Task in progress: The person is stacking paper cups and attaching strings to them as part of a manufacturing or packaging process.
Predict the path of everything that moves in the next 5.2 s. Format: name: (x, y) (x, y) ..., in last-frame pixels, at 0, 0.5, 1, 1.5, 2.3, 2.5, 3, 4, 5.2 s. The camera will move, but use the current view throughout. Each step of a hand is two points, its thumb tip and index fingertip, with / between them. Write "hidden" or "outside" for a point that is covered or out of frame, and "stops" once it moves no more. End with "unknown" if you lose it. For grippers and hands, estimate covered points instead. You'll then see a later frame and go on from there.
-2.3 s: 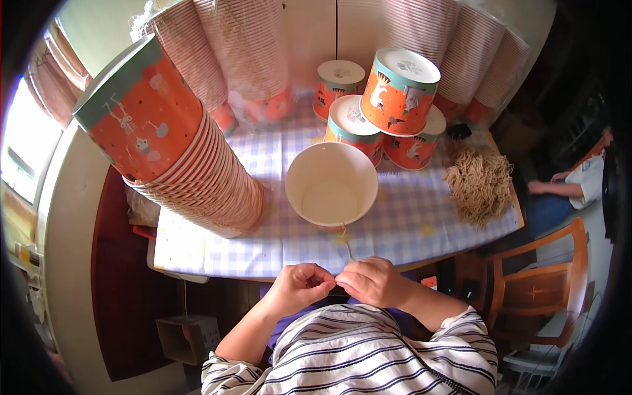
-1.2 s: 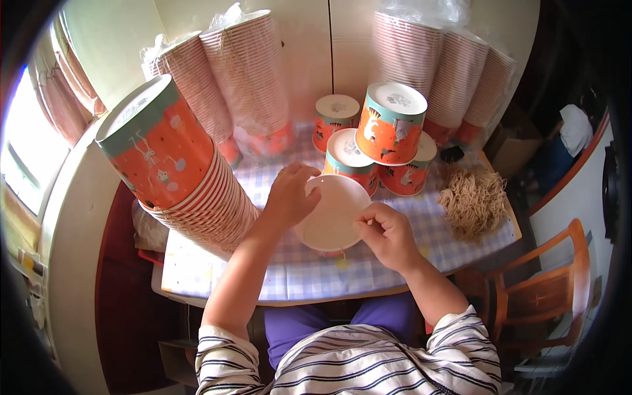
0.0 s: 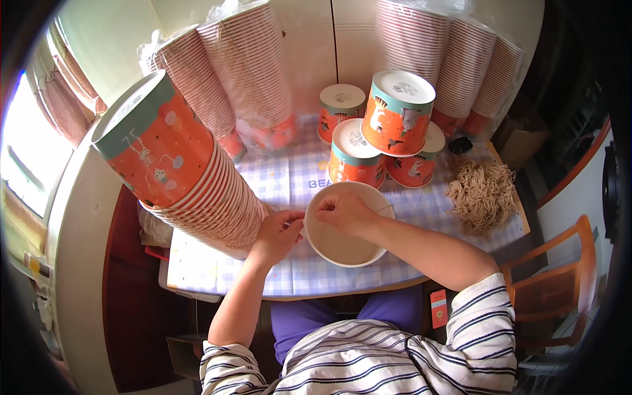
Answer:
orange and teal paper bucket: (348, 227) (348, 227) (349, 228) (354, 211) (336, 207) stops
piece of tan twine: (381, 208) (382, 208) (306, 222) (331, 247) (324, 237) (316, 236) (313, 219) (317, 240) (312, 235)
left hand: (302, 220)/(307, 218) (305, 221)/(309, 217) (304, 223)/(305, 224) (307, 256)/(311, 259) (314, 240)/(320, 235) (324, 242)/(324, 232) (318, 243)/(319, 239) (314, 255)/(313, 251) (316, 262)/(314, 258)
right hand: (318, 216)/(318, 216) (314, 216)/(316, 215) (310, 222)/(314, 221) (350, 263)/(341, 241) (335, 239)/(328, 238) (321, 236)/(314, 235) (311, 214)/(308, 209) (336, 257)/(336, 251) (329, 260)/(322, 256)

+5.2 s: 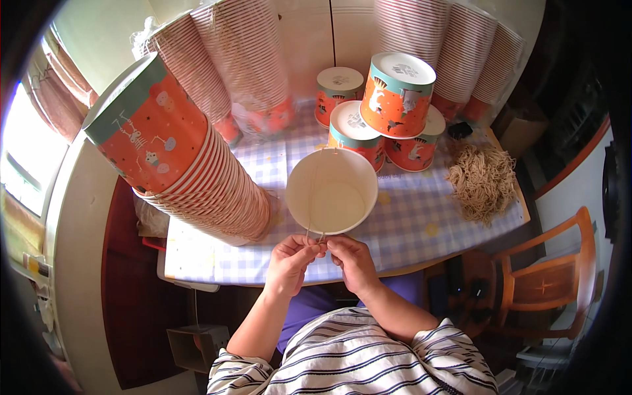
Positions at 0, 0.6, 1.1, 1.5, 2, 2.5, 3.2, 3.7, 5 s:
piece of tan twine: (310, 219) (315, 220) (324, 213) (324, 213) (321, 211) stops
right hand: (329, 245)/(321, 240) (332, 235)/(323, 236) (331, 240)/(323, 238) (330, 237)/(323, 237) (331, 238)/(328, 235) (328, 244)/(328, 235) (331, 242)/(330, 236) stops

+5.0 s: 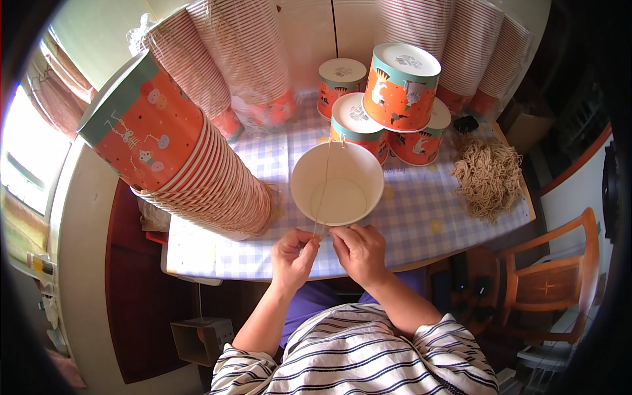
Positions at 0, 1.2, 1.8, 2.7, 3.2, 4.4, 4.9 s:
piece of tan twine: (320, 205) (319, 211) (311, 213) (312, 208) (312, 208) (315, 202) (316, 189)
left hand: (314, 239)/(315, 239) (315, 247)/(315, 247) (299, 249)/(297, 246) (326, 244)/(328, 236) (326, 245)/(327, 238) (326, 242)/(326, 232) (329, 226)/(335, 214)
right hand: (334, 236)/(335, 231) (323, 243)/(320, 243) (335, 228)/(333, 232) (336, 226)/(331, 229) (334, 232)/(331, 231) (338, 224)/(336, 228) (338, 229)/(334, 229)

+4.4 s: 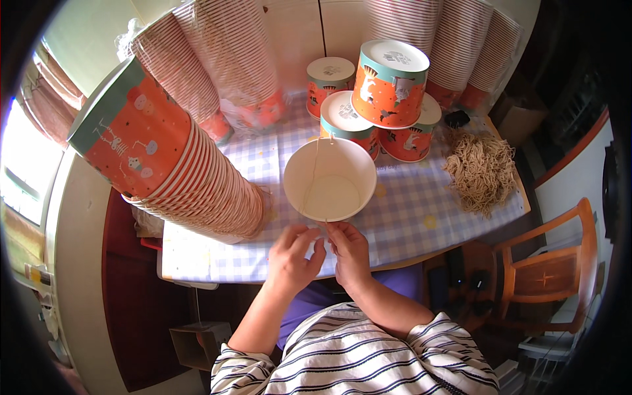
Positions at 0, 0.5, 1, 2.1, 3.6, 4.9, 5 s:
orange and teal paper bucket: (330, 180) (330, 180) (330, 180) (330, 180) (329, 184) (337, 191) (336, 192)
piece of tan twine: (306, 202) (307, 189) (306, 189) (307, 188) (327, 230) (346, 237) (346, 237)
left hand: (319, 243)/(318, 232) (321, 226)/(327, 213) (322, 229)/(331, 212) (322, 233)/(337, 214) (312, 233)/(323, 223) (303, 226)/(310, 215) (306, 228)/(312, 217)
right hand: (331, 224)/(328, 228) (331, 228)/(327, 229) (328, 230)/(324, 230) (326, 234)/(325, 235) (344, 235)/(343, 231) (382, 242)/(378, 240) (379, 241)/(376, 238)

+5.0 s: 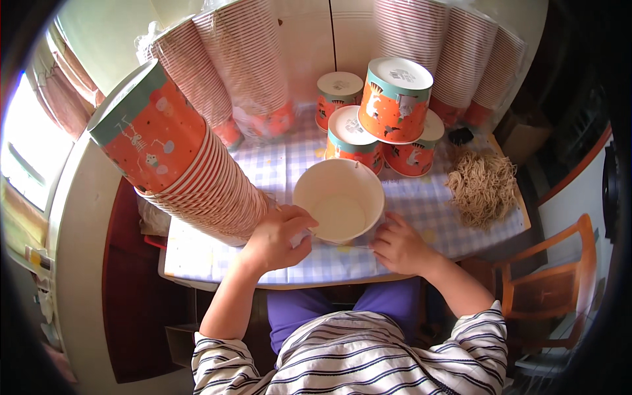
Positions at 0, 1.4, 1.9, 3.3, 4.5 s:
orange and teal paper bucket: (339, 201) (340, 201) (342, 201) (331, 199) (322, 188)
piece of tan twine: (346, 246) (330, 243) (333, 243) (370, 198) (348, 212)
left hand: (308, 234)/(314, 224) (321, 242)/(326, 236) (326, 250)/(335, 236) (323, 218)/(320, 198) (356, 217)/(351, 212)
right hand: (378, 251)/(374, 248) (331, 251)/(334, 248) (330, 254)/(333, 249) (380, 203)/(381, 200) (350, 216)/(351, 214)

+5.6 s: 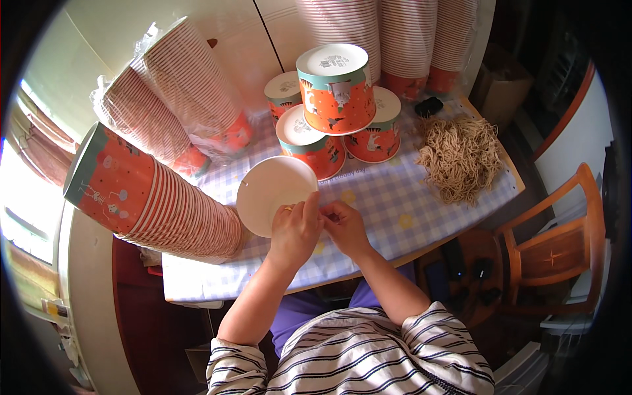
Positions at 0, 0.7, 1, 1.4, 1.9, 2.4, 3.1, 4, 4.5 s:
orange and teal paper bucket: (278, 197) (278, 199) (283, 195) (287, 179) (51, 142) (95, 182) (102, 183) stops
piece of tan twine: (321, 214) (322, 228) (318, 229) (317, 209) (142, 98) (156, 154) (165, 161) (181, 197) hidden
left hand: (315, 211)/(318, 197) (277, 239)/(277, 230) (277, 229)/(274, 219) (260, 243)/(254, 232) (291, 249)/(290, 244) (299, 251)/(297, 245) (297, 251)/(297, 245) (301, 254)/(301, 248) (297, 257)/(296, 252)
right hand: (316, 217)/(318, 215) (321, 237)/(327, 224) (316, 238)/(325, 220) (332, 206)/(336, 200) (85, 82)/(77, 74) (84, 126)/(86, 133) (93, 140)/(98, 143) (357, 161)/(355, 141) (343, 95)/(338, 65)

